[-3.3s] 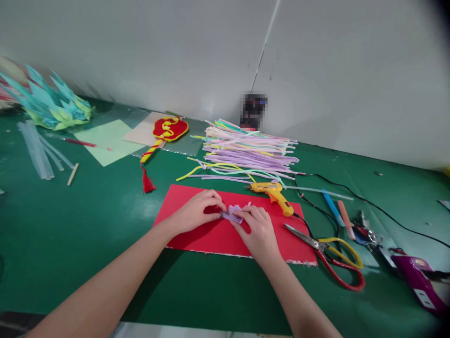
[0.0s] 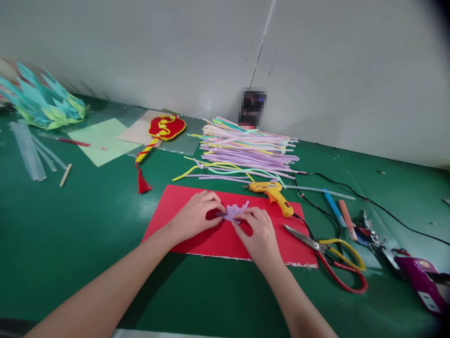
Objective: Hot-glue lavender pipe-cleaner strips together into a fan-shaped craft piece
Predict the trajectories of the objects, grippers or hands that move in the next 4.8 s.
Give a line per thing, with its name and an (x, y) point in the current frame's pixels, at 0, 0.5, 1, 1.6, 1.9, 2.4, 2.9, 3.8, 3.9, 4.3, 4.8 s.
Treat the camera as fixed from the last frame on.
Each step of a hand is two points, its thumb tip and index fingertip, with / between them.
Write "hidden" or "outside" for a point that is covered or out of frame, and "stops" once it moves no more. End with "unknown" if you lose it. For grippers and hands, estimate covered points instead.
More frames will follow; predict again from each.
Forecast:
lavender pipe-cleaner fan piece: (234, 212) (234, 212) (234, 212) (233, 213) (233, 213) (232, 213) (233, 213) (231, 213) (231, 213) (235, 214) (230, 194)
right hand: (237, 222)/(235, 219) (237, 222)/(235, 218) (237, 222)/(235, 219) (237, 222)/(235, 218) (241, 220)/(238, 216) (240, 221)/(237, 217) (244, 220)/(239, 214) (231, 229)/(227, 215) (231, 229)/(228, 214) (258, 211)/(255, 207) (245, 193)/(240, 201)

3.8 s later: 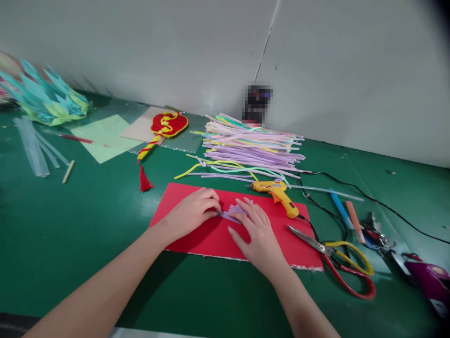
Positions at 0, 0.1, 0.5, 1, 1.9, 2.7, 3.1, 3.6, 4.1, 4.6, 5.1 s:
lavender pipe-cleaner fan piece: (234, 213) (234, 213) (238, 214) (234, 193) (239, 202) (239, 202) (240, 202) (239, 203) stops
left hand: (220, 211)/(222, 216) (220, 211)/(221, 216) (217, 206)/(220, 210) (210, 191)/(213, 193) (217, 196)/(218, 199) (216, 198)/(220, 200) (216, 197)/(220, 200) (215, 198)/(219, 200) (217, 198)/(220, 201) (217, 198)/(220, 201) (217, 199)/(218, 205)
right hand: (234, 229)/(230, 215) (234, 229)/(231, 214) (262, 211)/(259, 207) (249, 193)/(243, 200) (236, 205)/(234, 206) (234, 207)/(233, 207) (234, 207)/(233, 207) (234, 207)/(232, 207) stops

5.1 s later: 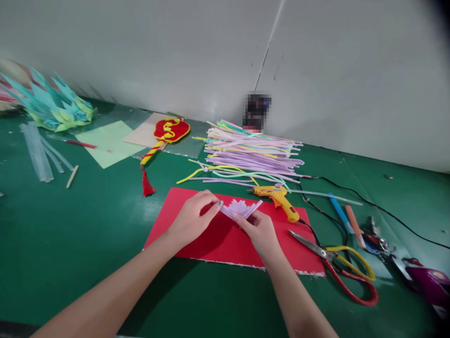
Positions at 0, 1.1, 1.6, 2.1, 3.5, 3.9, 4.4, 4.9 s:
right hand: (235, 214)/(232, 210) (238, 213)/(232, 210) (238, 214)/(233, 211) (238, 213)/(232, 209) (243, 208)/(238, 206) (236, 215)/(235, 214) stops

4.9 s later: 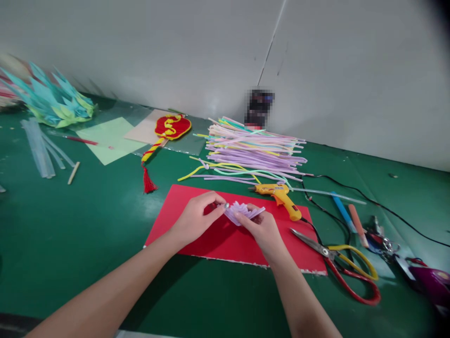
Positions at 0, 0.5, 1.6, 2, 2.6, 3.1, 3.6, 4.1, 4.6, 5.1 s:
left hand: (224, 205)/(226, 209) (225, 205)/(226, 209) (225, 205)/(226, 209) (222, 199)/(226, 204) (226, 204)/(226, 211) (225, 204)/(225, 211) (221, 199)/(224, 209) (218, 196)/(221, 203) (222, 201)/(224, 202) (224, 204)/(225, 206)

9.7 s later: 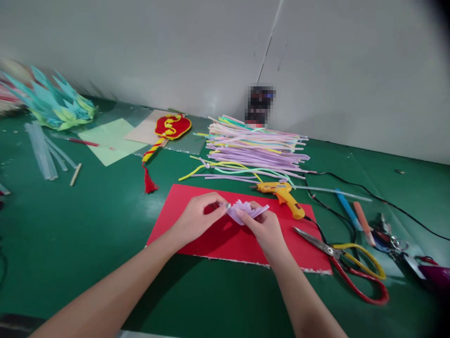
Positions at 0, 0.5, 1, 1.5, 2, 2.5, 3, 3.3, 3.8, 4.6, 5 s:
lavender pipe-cleaner fan piece: (243, 210) (244, 211) (243, 211) (243, 212) (240, 207) (235, 209) (233, 203) (234, 203) (234, 201) (228, 204) (228, 204)
left hand: (225, 204)/(227, 211) (227, 206)/(228, 213) (227, 205)/(227, 213) (226, 204)/(226, 212) (224, 202)/(225, 206) (226, 202)/(227, 206) (226, 204)/(228, 197) (226, 200)/(226, 201) (229, 207)/(231, 198) (233, 213)/(236, 206) (232, 212)/(235, 207)
right hand: (239, 211)/(236, 210) (239, 210)/(236, 207) (238, 210)/(235, 209) (240, 211)/(238, 208) (240, 208)/(237, 206) (245, 205)/(238, 204) (248, 203)/(245, 206) (255, 199)/(246, 205) (247, 204)/(245, 209) (241, 206)/(241, 212) (239, 209)/(239, 213)

